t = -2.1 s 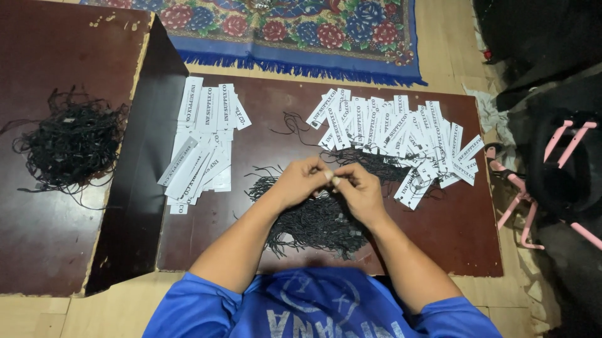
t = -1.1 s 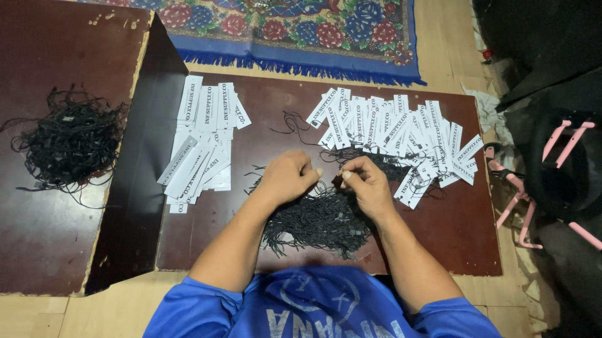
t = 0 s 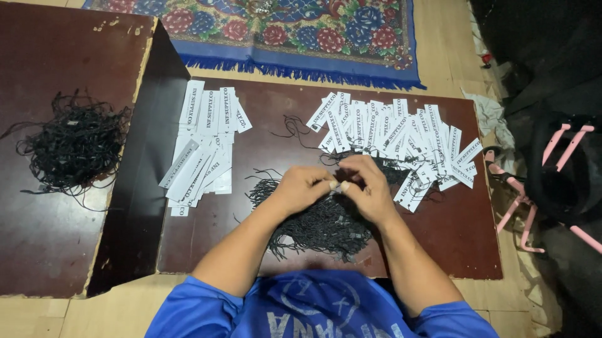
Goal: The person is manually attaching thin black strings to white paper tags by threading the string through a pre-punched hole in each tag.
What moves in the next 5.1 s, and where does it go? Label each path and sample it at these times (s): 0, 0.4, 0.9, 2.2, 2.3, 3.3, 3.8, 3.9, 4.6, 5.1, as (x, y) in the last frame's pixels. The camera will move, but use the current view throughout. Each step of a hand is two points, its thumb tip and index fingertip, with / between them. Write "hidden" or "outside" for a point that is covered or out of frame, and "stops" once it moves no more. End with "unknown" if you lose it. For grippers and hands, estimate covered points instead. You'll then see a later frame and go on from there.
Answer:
white paper tag: (180, 163) (180, 163) (180, 163) (180, 163) (180, 163) (233, 145) (260, 136) (281, 136) (298, 159) (302, 163)
thin black string: (338, 183) (339, 183) (343, 164) (339, 183) (338, 183) (332, 191) stops
left hand: (333, 185)/(335, 186) (338, 182)/(340, 181) (314, 159)/(317, 162) (340, 181)/(327, 192) (340, 181)/(327, 192) (184, 148)/(189, 148) (258, 144)/(258, 138) (278, 146)/(275, 135) (305, 143)/(304, 133) (307, 146)/(314, 140)
right hand: (342, 183)/(340, 165) (342, 187)/(337, 176) (374, 167)/(372, 169) (335, 184)/(335, 188) stops

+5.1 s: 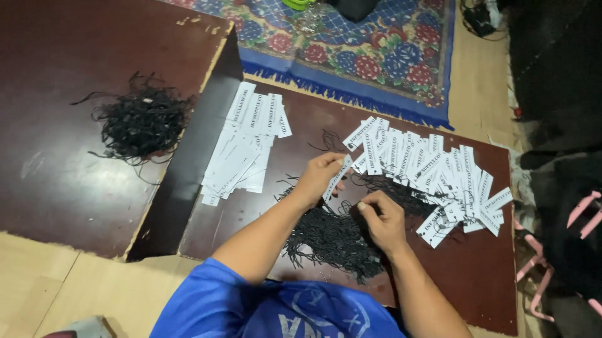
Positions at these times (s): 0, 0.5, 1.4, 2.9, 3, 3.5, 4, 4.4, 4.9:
white paper tag: (337, 177) (353, 203) (363, 199) (357, 206) stops
thin black string: (357, 206) (366, 198) stops
left hand: (342, 162)/(349, 158) (368, 195)/(373, 182) (367, 195)/(372, 187) (367, 196)/(374, 187) (365, 193)/(373, 186) (363, 195)/(372, 187) (362, 196)/(370, 189) (364, 199)/(371, 193) (362, 195)/(369, 187)
right hand: (362, 202)/(361, 205) (365, 198)/(364, 203) (370, 196)/(369, 200) stops

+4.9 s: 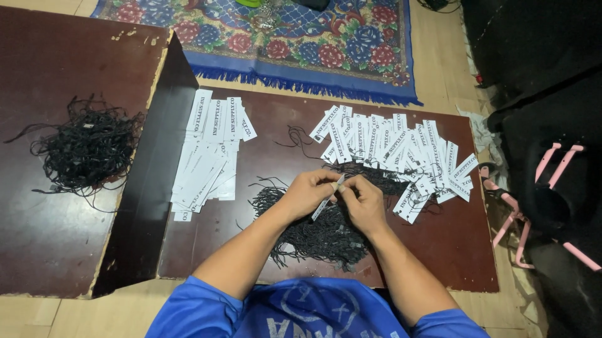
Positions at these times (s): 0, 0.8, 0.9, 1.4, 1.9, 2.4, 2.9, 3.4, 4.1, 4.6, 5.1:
white paper tag: (326, 199) (328, 198) (327, 199) (327, 201) (328, 203) (324, 207) (322, 209) (325, 209) (330, 210) stops
left hand: (334, 186)/(340, 176) (336, 187)/(343, 177) (336, 187)/(342, 178) (336, 189)/(342, 178) (340, 194)/(344, 181) (334, 185)/(338, 185) (336, 188)/(336, 188) (333, 186)/(333, 187) (334, 187)/(335, 190) stops

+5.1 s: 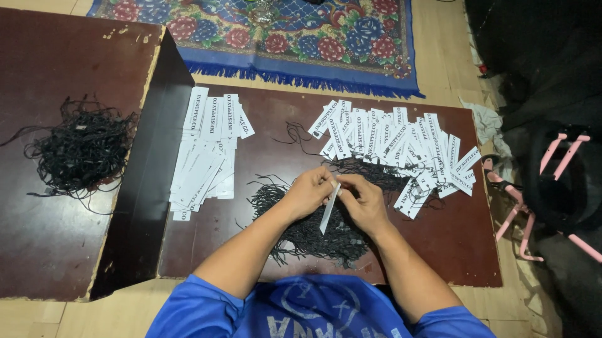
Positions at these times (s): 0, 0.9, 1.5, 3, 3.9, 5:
white paper tag: (330, 207) (355, 155) (399, 136) (360, 138) stops
thin black string: (337, 183) (325, 162) (343, 162) hidden hidden hidden
thin black string: hidden hidden hidden hidden (331, 188) (318, 184)
left hand: (334, 184)/(336, 187) (281, 141)/(279, 144) (297, 150)/(297, 151) (305, 158)/(308, 159) (327, 184)/(326, 186) (316, 173)/(319, 174)
right hand: (338, 188)/(337, 178) (366, 172)/(363, 175) (394, 162)/(396, 163) (324, 200)/(328, 200) (340, 189)/(336, 183) (319, 202)/(326, 201)

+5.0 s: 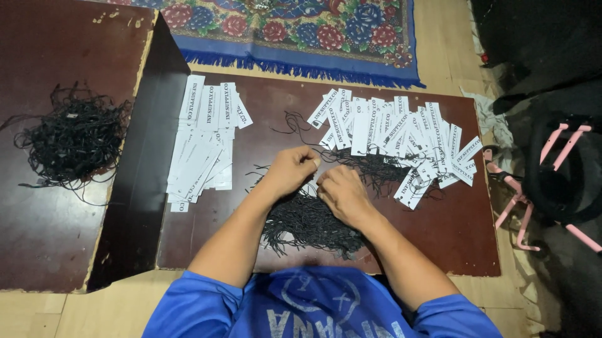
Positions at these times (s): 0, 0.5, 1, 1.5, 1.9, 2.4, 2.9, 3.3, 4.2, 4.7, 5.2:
thin black string: (318, 175) (327, 178) (340, 183) (337, 178) (333, 181) (344, 172) (334, 182) (339, 174) (333, 184) stops
left hand: (316, 164)/(318, 165) (324, 184)/(334, 168) (344, 194)/(348, 185) (329, 179)/(331, 178) (333, 180)/(338, 177) (321, 171)/(322, 172) (332, 178)/(334, 176) (327, 171)/(329, 168) (333, 175)/(343, 156) (334, 178)/(333, 179) (331, 179)/(329, 183)
right hand: (319, 193)/(325, 192) (335, 179)/(330, 176) (345, 173)/(346, 167) (346, 176)/(344, 168) (331, 185)/(330, 173) (373, 173)/(369, 181) (335, 186)/(336, 161) (349, 175)/(341, 179) (331, 185)/(331, 178) (336, 179)/(338, 184) (334, 182)/(336, 184)

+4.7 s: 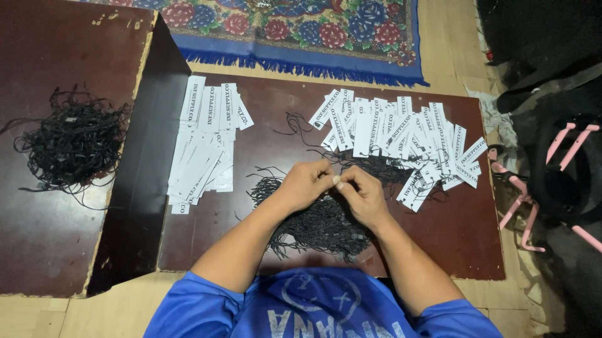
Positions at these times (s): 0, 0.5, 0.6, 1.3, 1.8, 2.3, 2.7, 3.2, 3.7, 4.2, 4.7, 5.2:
white paper tag: hidden hidden hidden hidden hidden hidden (231, 103) (271, 120) (283, 147) (315, 177) (327, 188) (326, 189)
left hand: (335, 180)/(334, 181) (333, 181)/(330, 185) (332, 181)/(330, 186) (260, 133)/(249, 123) (243, 131)/(221, 122) (235, 131)/(226, 123) (230, 124)/(232, 114) (258, 131)/(254, 126) (283, 135)/(279, 132) (321, 167)/(328, 160) (336, 175)/(343, 167) (338, 176)/(342, 166)

